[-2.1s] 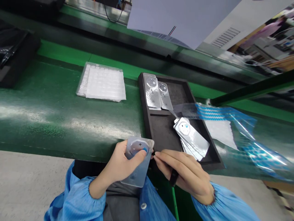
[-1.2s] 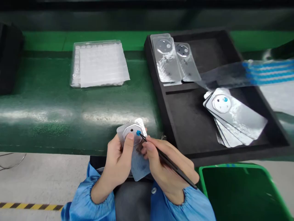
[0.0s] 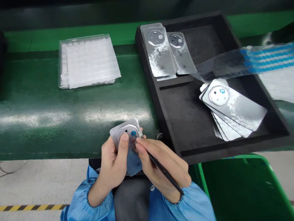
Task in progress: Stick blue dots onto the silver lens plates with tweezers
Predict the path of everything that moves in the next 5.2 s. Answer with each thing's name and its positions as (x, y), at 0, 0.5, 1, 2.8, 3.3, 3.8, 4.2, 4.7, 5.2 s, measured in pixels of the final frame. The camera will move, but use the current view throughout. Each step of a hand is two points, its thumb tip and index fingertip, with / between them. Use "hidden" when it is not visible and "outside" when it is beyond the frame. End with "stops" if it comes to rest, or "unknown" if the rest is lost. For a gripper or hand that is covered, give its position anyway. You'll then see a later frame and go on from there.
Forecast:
silver lens plate: (131, 148) (131, 148) (131, 149) (133, 156) (129, 162) (130, 159) (130, 160) (130, 158) (128, 160)
black tweezers: (161, 167) (161, 169) (161, 170) (191, 168) (178, 184) (171, 184) (167, 179) (154, 171) (157, 180)
small blue dot sticker: (133, 133) (133, 133) (133, 133) (133, 135) (134, 139) (135, 142) (136, 145) hidden hidden
left hand: (127, 134)/(137, 129) (127, 133)/(137, 128) (127, 134)/(137, 130) (135, 136)/(139, 133) (140, 144)/(141, 149) (139, 142)/(145, 142) (139, 145)/(144, 142) (142, 145)/(147, 135) (140, 146)/(146, 141)
right hand: (140, 145)/(134, 142) (139, 146)/(133, 142) (140, 145)/(134, 144) (168, 158)/(154, 145) (152, 155)/(142, 151) (153, 152)/(133, 147) (151, 148)/(134, 145) (145, 145)/(134, 145) (143, 153)/(135, 148)

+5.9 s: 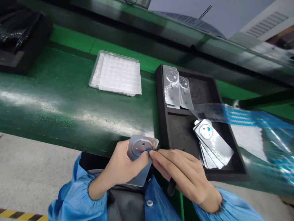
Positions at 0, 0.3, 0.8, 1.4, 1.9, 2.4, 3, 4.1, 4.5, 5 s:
black tweezers: (171, 184) (172, 178) (165, 157) (168, 167) (163, 161) (163, 171) (165, 171) (192, 170) (188, 181) (187, 180)
left hand: (149, 151)/(154, 150) (150, 152)/(157, 148) (149, 153)/(150, 156) (148, 151)/(150, 153) (150, 152)/(155, 152) (149, 152)/(150, 156) (146, 151)/(145, 158) (148, 147)/(153, 153) (148, 147)/(149, 154) (148, 147)/(149, 155)
right hand: (158, 161)/(148, 155) (155, 153)/(151, 153) (157, 150)/(152, 142) (159, 151)/(151, 146) (159, 151)/(152, 148) (159, 155)/(151, 151) (155, 151)/(153, 151) (219, 178)/(172, 157) (166, 170)/(160, 159) (164, 169)/(159, 159)

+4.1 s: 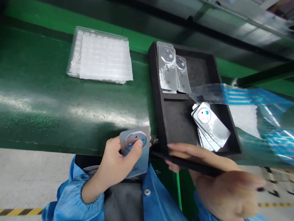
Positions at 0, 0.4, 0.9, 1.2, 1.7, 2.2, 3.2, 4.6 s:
silver lens plate: (136, 153) (137, 153) (137, 152) (137, 152) (137, 153) (137, 153) (136, 153) (135, 146)
black tweezers: (193, 165) (188, 176) (187, 175) (187, 174) (190, 176) (187, 174) (222, 179) (160, 155)
small blue dot sticker: (144, 142) (144, 141) (144, 142) (144, 142) (144, 142) (145, 142) (143, 142) (137, 130)
left hand: (142, 140)/(148, 146) (142, 141)/(144, 147) (142, 141)/(144, 149) (142, 141)/(144, 149) (142, 142)/(146, 149) (143, 142)/(147, 148) (144, 143)/(149, 143) (136, 130)/(140, 128)
right hand: (228, 175)/(169, 150) (162, 164)/(156, 153) (161, 163)/(155, 153) (160, 162)/(155, 152) (163, 162)/(156, 152) (160, 161)/(155, 151) (193, 156)/(174, 158) (143, 145)/(150, 138)

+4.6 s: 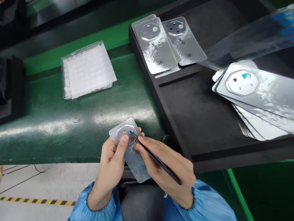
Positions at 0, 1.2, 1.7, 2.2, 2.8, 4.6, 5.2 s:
silver lens plate: (131, 150) (131, 151) (131, 151) (131, 152) (132, 153) (131, 151) (137, 144)
black tweezers: (158, 159) (163, 159) (158, 160) (162, 160) (150, 152) (283, 207) (200, 191)
small blue dot sticker: (131, 133) (130, 133) (130, 133) (133, 131) (134, 133) (206, 151) hidden
left hand: (128, 133)/(136, 129) (127, 134)/(136, 129) (126, 135)/(135, 129) (126, 135)/(134, 128) (126, 137)/(133, 129) (125, 136)/(136, 130) (125, 133)/(114, 115)
right hand: (141, 148)/(138, 141) (142, 147)/(138, 141) (140, 148)/(137, 139) (143, 147)/(139, 140) (135, 137)/(134, 132) (208, 154)/(206, 158) unknown

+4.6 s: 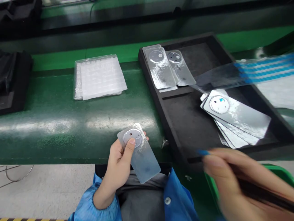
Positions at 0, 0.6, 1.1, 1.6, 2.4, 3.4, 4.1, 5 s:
silver lens plate: (139, 153) (143, 146) (126, 150) (122, 127) (117, 125) stops
black tweezers: (255, 189) (202, 182) (168, 177) (147, 148) (124, 132) (122, 136) (124, 132) (123, 133)
left hand: (135, 138)/(142, 134) (135, 135)/(122, 118) (122, 140)/(113, 121) (114, 141)/(106, 131) (113, 142)/(102, 133) stops

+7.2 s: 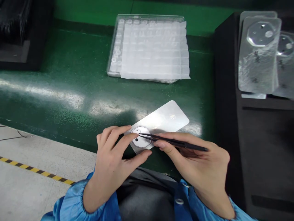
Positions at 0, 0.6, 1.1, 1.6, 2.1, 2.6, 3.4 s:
left hand: (145, 145)/(138, 137) (145, 145)/(137, 143) (145, 145)/(138, 144) (145, 145)/(137, 146) (140, 152)/(138, 134) stops
right hand: (155, 139)/(159, 136) (155, 138)/(158, 133) (153, 140)/(153, 138) (151, 141)/(151, 138) (151, 142)/(151, 139) (155, 141)/(156, 138) (158, 138)/(161, 136)

